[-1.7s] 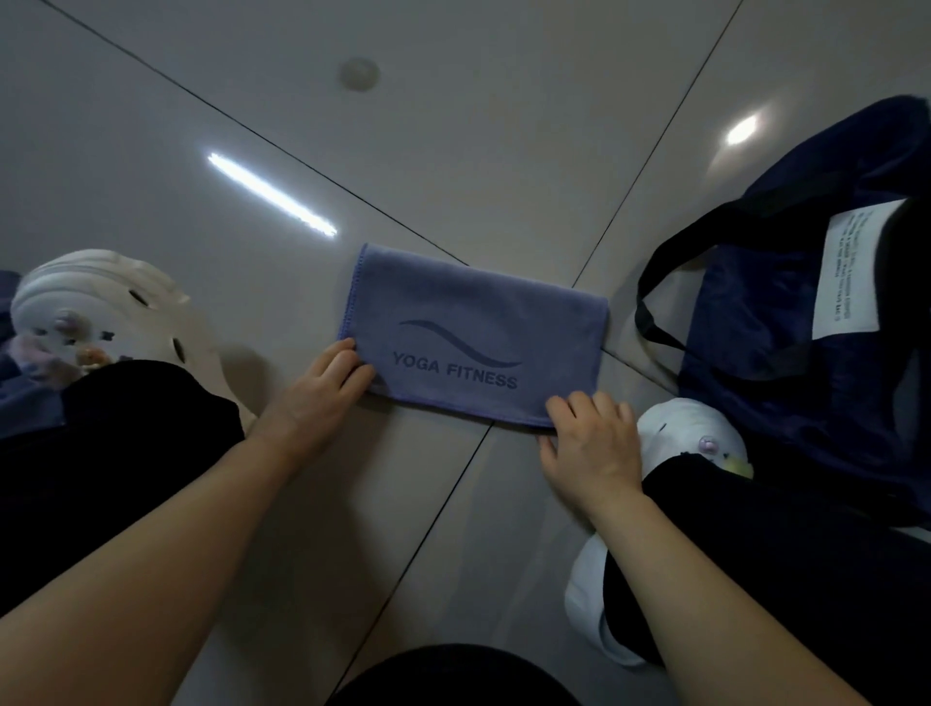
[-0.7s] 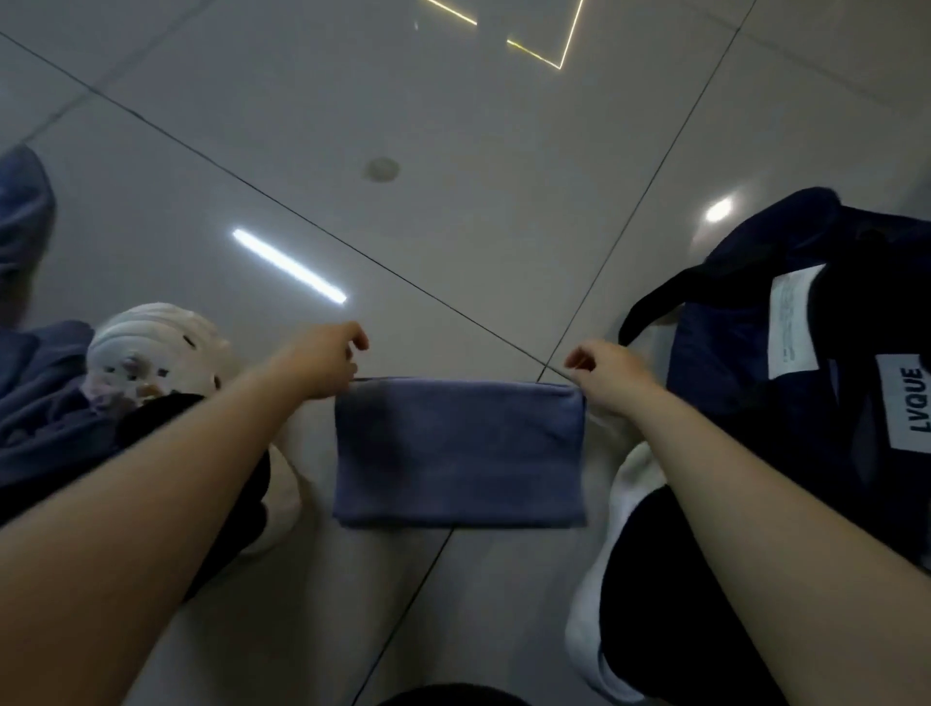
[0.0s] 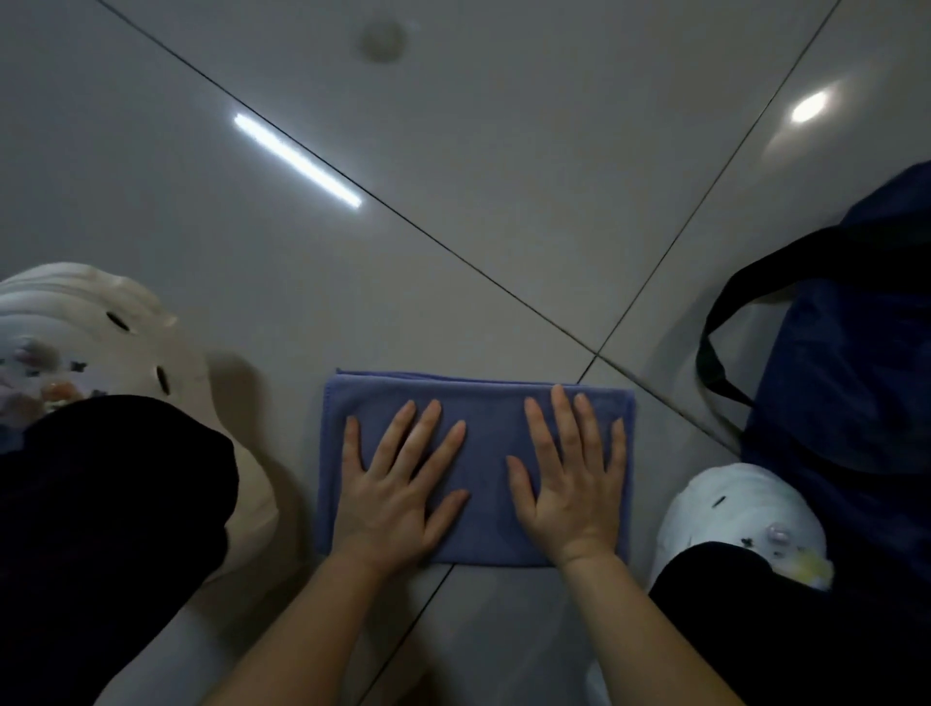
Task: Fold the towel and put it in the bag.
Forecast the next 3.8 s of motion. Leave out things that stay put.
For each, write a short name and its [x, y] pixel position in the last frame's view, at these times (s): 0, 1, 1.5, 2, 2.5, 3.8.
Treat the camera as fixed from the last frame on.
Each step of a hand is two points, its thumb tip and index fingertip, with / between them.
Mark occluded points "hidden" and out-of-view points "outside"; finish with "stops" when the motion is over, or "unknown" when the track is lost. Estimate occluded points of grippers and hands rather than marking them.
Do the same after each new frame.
purple yoga fitness towel: [477, 469] [470, 327] [464, 328] [467, 332] [467, 331] [567, 334]
left hand: [460, 482]/[453, 419] [358, 321]/[346, 267] [394, 328]/[379, 267] [387, 324]/[389, 272] [387, 333]/[385, 272] [569, 355]/[546, 282]
right hand: [514, 449]/[536, 396] [450, 322]/[468, 257] [452, 321]/[471, 258] [453, 321]/[472, 259] [451, 322]/[471, 263] [596, 310]/[630, 296]

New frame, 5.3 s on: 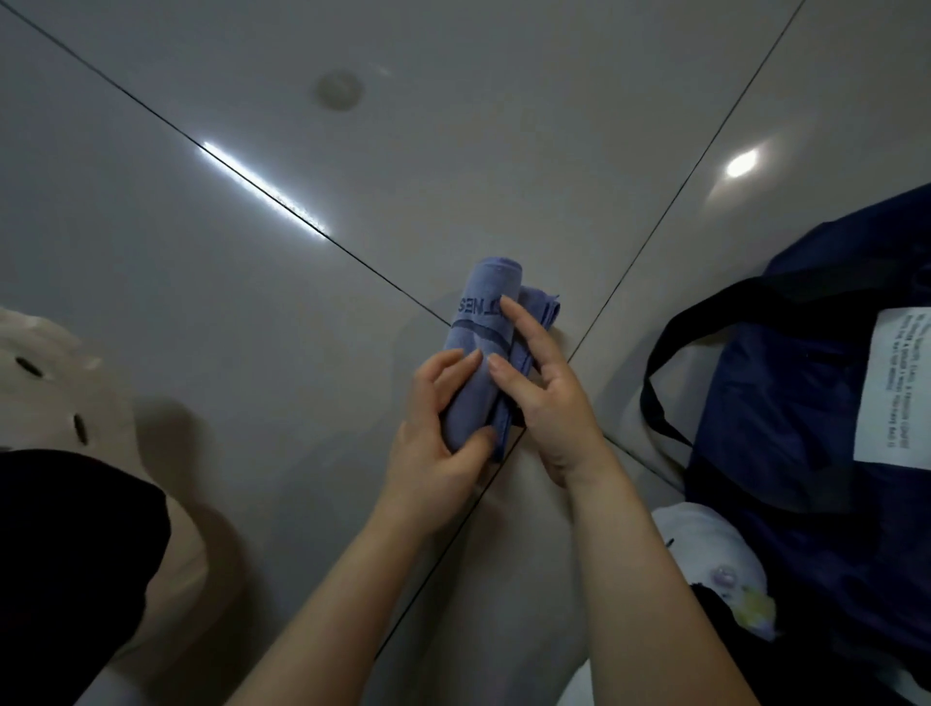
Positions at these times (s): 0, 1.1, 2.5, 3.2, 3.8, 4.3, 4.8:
purple yoga fitness towel: [487, 349] hidden outside outside [884, 359] [882, 312] [822, 381]
navy duffel bag: [822, 422] [822, 422] [876, 446] outside [884, 412] outside outside

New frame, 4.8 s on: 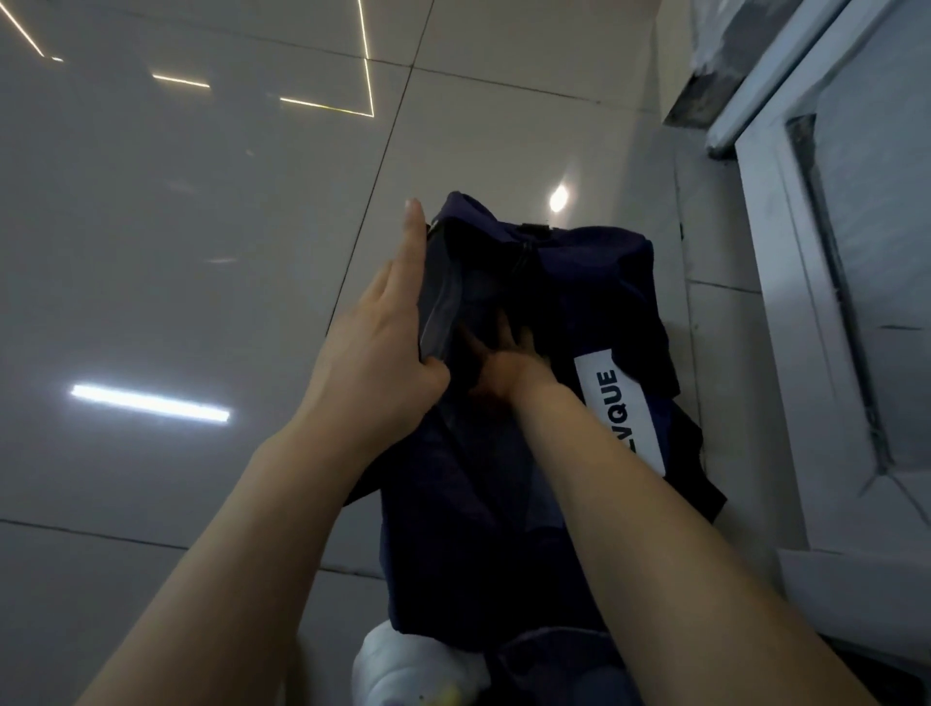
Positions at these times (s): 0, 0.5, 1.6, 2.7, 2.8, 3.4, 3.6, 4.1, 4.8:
purple yoga fitness towel: [487, 422] [525, 411] [531, 405] hidden hidden hidden hidden hidden hidden
navy duffel bag: [531, 429] [531, 441] [548, 425] outside stops
left hand: [437, 353]/[416, 194] [484, 365]/[509, 344] [558, 383]/[567, 319] unknown
right hand: [462, 392]/[456, 318] [589, 340]/[631, 256] [641, 224]/[616, 188] unknown

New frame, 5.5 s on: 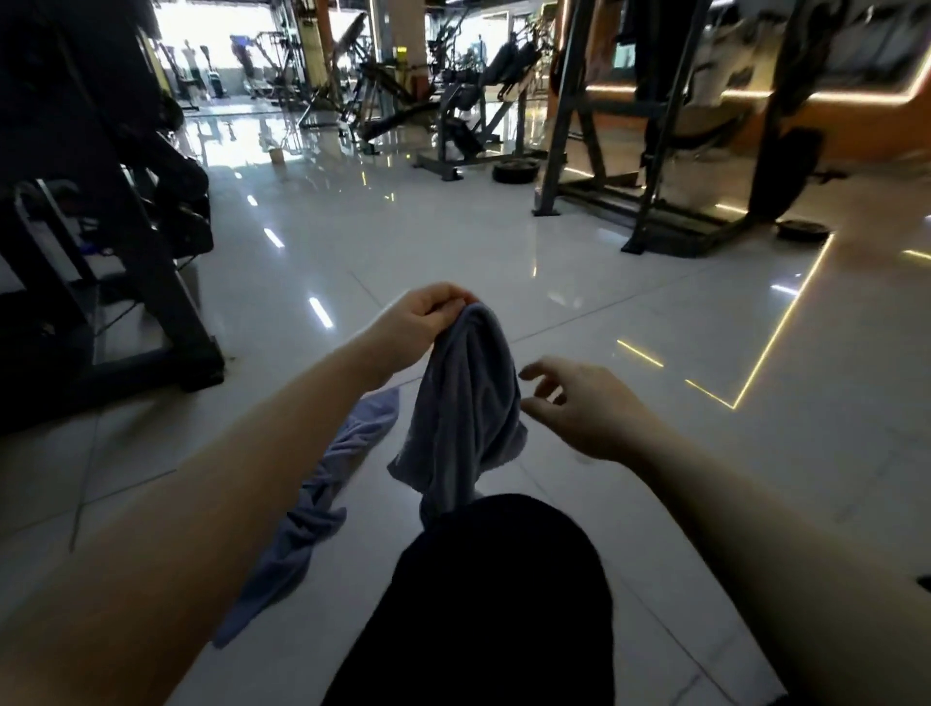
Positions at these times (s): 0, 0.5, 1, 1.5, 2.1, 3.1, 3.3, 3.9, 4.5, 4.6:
purple yoga fitness towel: [461, 415] [723, 482] [683, 466] [661, 497] [643, 452] [713, 497] [723, 464] [696, 479] [674, 487] [675, 505]
left hand: [461, 304]/[483, 310] [693, 318]/[720, 324] [693, 374]/[688, 360] [617, 344]/[630, 352] [530, 310]/[534, 313] [707, 386]/[697, 378] [694, 428]/[690, 420] [537, 325]/[551, 327] [529, 372]/[518, 375] [548, 369]/[535, 372]
right hand: [517, 397]/[515, 371] [716, 345]/[711, 343] [691, 353]/[689, 363] [692, 421]/[696, 418] [838, 470]/[830, 469] [761, 375]/[750, 376] [834, 339]/[816, 340] outside outside outside

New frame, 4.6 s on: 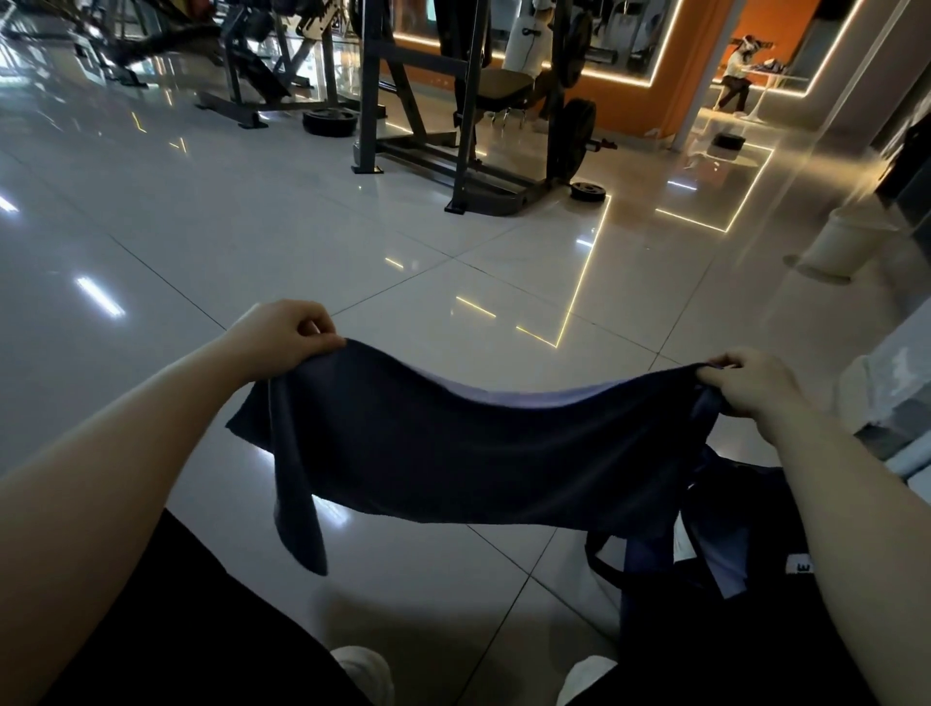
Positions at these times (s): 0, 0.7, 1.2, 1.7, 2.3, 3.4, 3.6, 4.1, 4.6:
purple yoga fitness towel: [473, 451] [475, 459] [504, 386] [507, 458] [467, 443] [447, 407] [433, 410] [443, 389] [440, 427]
left hand: [346, 337]/[332, 342] [502, 345]/[495, 336] [417, 325]/[413, 320] [490, 325]/[486, 313] [487, 306]/[501, 297] [375, 254]/[370, 258] [341, 273]/[342, 276] [309, 252]/[310, 250] [465, 303]/[482, 294]
right hand: [697, 374]/[698, 375] [502, 345]/[496, 343] [600, 315]/[598, 317] [559, 305]/[564, 306] [499, 299]/[498, 278] [549, 376]/[539, 375] [579, 369]/[575, 372] [589, 295]/[587, 302] [477, 305]/[481, 305]

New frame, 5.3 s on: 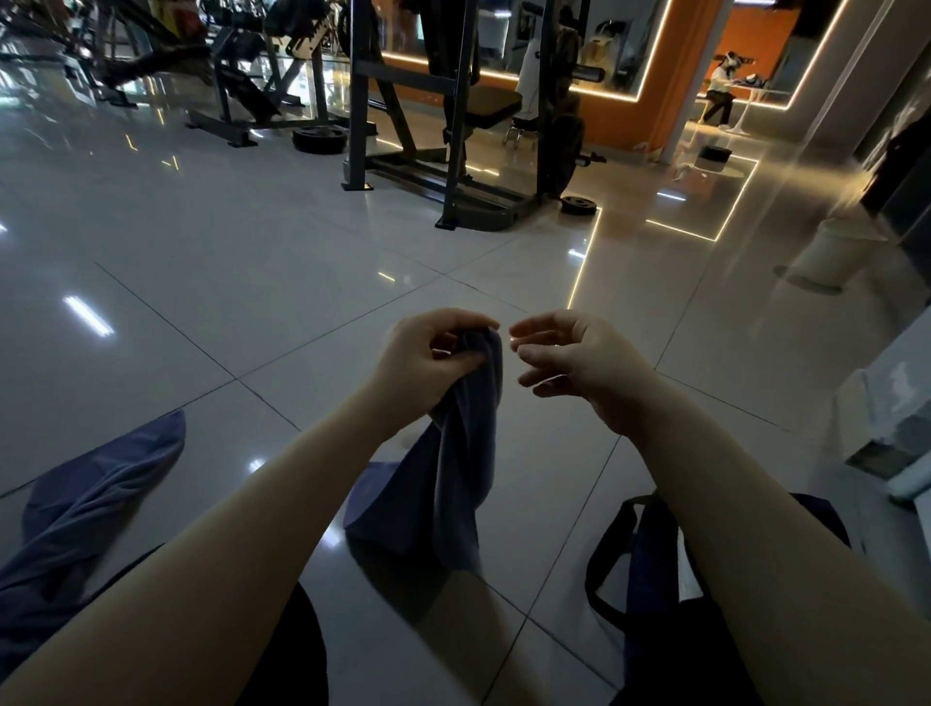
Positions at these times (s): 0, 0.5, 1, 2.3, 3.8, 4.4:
purple yoga fitness towel: [444, 473] [456, 427] [464, 398] [470, 471] [532, 443] [560, 426]
left hand: [479, 354]/[499, 326] [417, 315]/[428, 293] [343, 289]/[350, 273] [498, 341]/[488, 344] [483, 297]/[481, 301] outside
right hand: [519, 349]/[511, 334] [534, 323]/[536, 323] [632, 312]/[630, 305] [476, 367]/[496, 356] [672, 373]/[672, 371] outside

